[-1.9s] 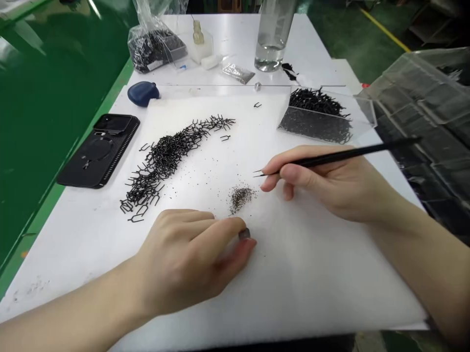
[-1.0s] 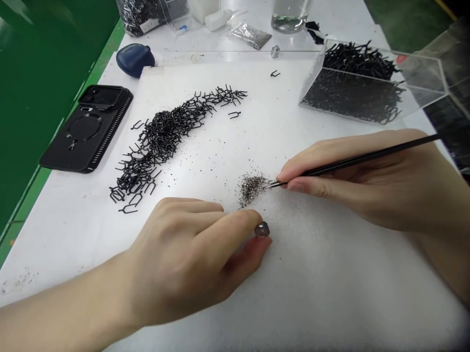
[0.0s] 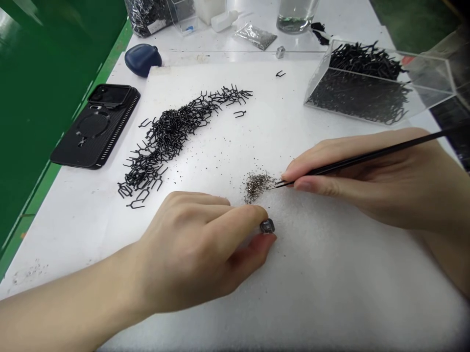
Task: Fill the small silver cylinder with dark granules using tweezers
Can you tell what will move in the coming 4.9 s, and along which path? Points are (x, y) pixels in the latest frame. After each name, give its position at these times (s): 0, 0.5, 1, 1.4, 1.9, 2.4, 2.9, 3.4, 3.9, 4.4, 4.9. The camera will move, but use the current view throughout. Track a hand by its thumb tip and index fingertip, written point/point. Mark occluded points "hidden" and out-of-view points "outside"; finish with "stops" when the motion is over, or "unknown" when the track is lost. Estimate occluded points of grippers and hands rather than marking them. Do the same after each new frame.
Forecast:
black tweezers: (363, 157) (366, 157) (363, 157) (367, 156) (364, 168) (357, 176) (353, 175) (365, 158) (354, 159) (354, 160) (355, 172)
left hand: (262, 232)/(252, 236) (258, 231)/(253, 229) (257, 229)/(251, 230) (263, 232)/(258, 228) (263, 225)/(258, 219) (262, 226)/(256, 221) (262, 224)/(253, 223) (261, 226)/(257, 220) (257, 224)/(257, 219) (259, 226)/(257, 219) (263, 227)/(257, 222)
right hand: (291, 183)/(292, 181) (291, 183)/(293, 179) (289, 182)/(289, 176) (289, 182)/(288, 178) (300, 211)/(293, 207) (297, 217)/(287, 212) (295, 214)/(290, 212) (298, 195)/(297, 195) (292, 186)/(291, 182) (290, 186)/(290, 180) (295, 199)/(296, 201)

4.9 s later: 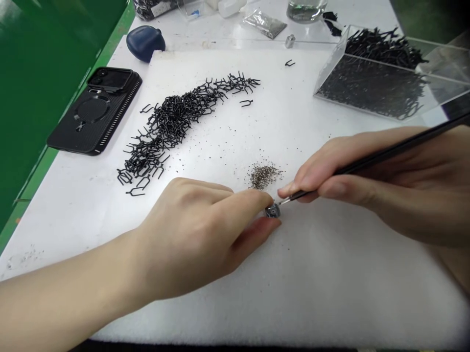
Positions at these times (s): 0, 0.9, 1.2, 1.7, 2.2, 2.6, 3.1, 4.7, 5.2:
black tweezers: (373, 159) (368, 167) (368, 165) (371, 165) (368, 165) (372, 160) (387, 136) (366, 167) (343, 174)
left hand: (267, 218)/(260, 214) (268, 220)/(257, 214) (267, 217)/(256, 211) (267, 217)/(251, 220) (266, 217)/(252, 218) (264, 216)/(258, 214) (263, 215)/(260, 215) (265, 219)/(257, 212) (262, 218)/(261, 209)
right hand: (303, 189)/(306, 191) (306, 204)/(299, 200) (306, 204)/(298, 200) (307, 205)/(299, 201) (303, 203)/(297, 199) (303, 200)/(300, 197) (303, 173)/(305, 172) (303, 203)/(299, 201) (343, 154)/(323, 157)

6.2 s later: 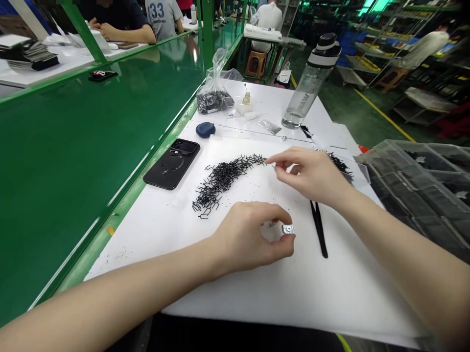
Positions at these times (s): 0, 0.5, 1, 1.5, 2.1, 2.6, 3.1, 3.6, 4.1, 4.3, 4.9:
small silver cylinder: (288, 230) (283, 209) (287, 211) (286, 209) (289, 213) (290, 217) (289, 215) (288, 208) (287, 233) (286, 242) (285, 239)
small black forked piece: hidden (299, 208) (303, 207) (301, 207) (304, 215) (303, 219) (305, 217) (309, 209) (327, 188) (324, 194) (318, 202)
left hand: (289, 237)/(293, 230) (296, 217)/(296, 203) (294, 219)/(293, 205) (291, 217)/(292, 202) (296, 220)/(293, 207) (299, 227)/(294, 210) (294, 225)/(294, 208) (295, 218)/(293, 201) (296, 248)/(309, 253) (292, 245)/(297, 247) (290, 243)/(332, 208)
right hand: (278, 173)/(266, 168) (306, 214)/(311, 205) (302, 221)/(320, 198) (305, 216)/(318, 203) (307, 220)/(318, 214) (304, 226)/(318, 225) (304, 221)/(319, 221) (308, 213)/(328, 205) (323, 192)/(343, 185) (321, 199)/(342, 192) (313, 211)/(334, 201)

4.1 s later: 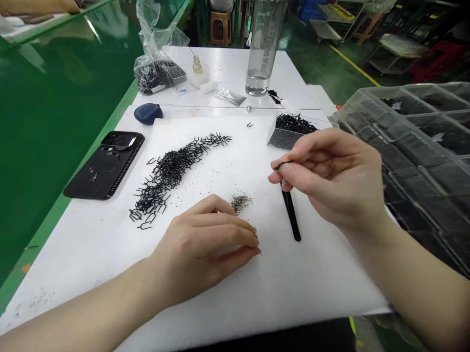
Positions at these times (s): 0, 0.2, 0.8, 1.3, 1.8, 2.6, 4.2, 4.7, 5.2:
small silver cylinder: (247, 229) (249, 239) stops
smartphone in black case: (105, 164) (105, 164) (105, 164) (105, 164) (105, 164) (105, 164) (105, 164) (111, 162) (63, 153)
small black forked piece: (280, 166) (276, 176) (268, 189) (268, 190) (271, 187) (254, 201) hidden hidden hidden
left hand: (255, 248)/(268, 254) (252, 243)/(257, 247) (246, 245)/(276, 200) (238, 231)/(270, 200) (229, 226)/(271, 198) (246, 213)/(257, 202) unknown
right hand: (280, 172)/(294, 161) (277, 181)/(291, 171) (269, 199)/(281, 187) (269, 200)/(281, 195) (266, 197)/(285, 184) (250, 199)/(249, 180) (291, 159)/(280, 156) (270, 179)/(262, 180) (272, 177)/(265, 178)

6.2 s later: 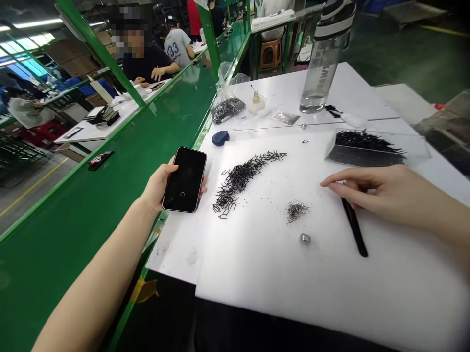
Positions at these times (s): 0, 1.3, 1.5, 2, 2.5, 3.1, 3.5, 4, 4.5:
black tweezers: (352, 221) (352, 221) (352, 221) (352, 221) (443, 186) (386, 188) (372, 190) (366, 195) (368, 190)
smartphone in black case: (185, 180) (197, 179) stops
left hand: (183, 169)/(193, 157) (213, 182)/(196, 145) (215, 180)/(199, 146) (275, 306)/(291, 266) (279, 307)/(297, 267) (304, 234)/(310, 233) (306, 234)/(302, 233) (308, 236)/(303, 233) (303, 233)/(301, 232)
right hand: (332, 187)/(328, 187) (328, 186)/(322, 190) (330, 185)/(323, 188) (333, 203)/(328, 183) (376, 161)/(363, 155) (324, 203)/(313, 198) (319, 208)/(316, 203) (321, 207)/(318, 204) (327, 210)/(323, 207)

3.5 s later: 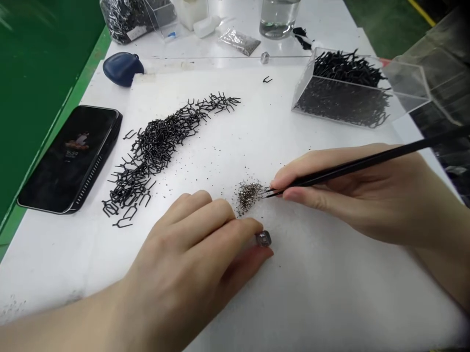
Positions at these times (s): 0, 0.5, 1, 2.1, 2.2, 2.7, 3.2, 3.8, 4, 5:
black tweezers: (361, 163) (347, 172) (359, 165) (344, 194) (343, 189) (346, 190) (359, 160) (346, 171) (347, 169) (343, 200)
right hand: (281, 198)/(277, 191) (283, 193)/(279, 191) (293, 202)/(289, 201) (291, 235)/(282, 237) (292, 236)/(284, 237) (292, 235)/(281, 236) (288, 192)/(284, 192) (287, 197)/(282, 196) (286, 196)/(281, 194) (294, 240)/(284, 236)

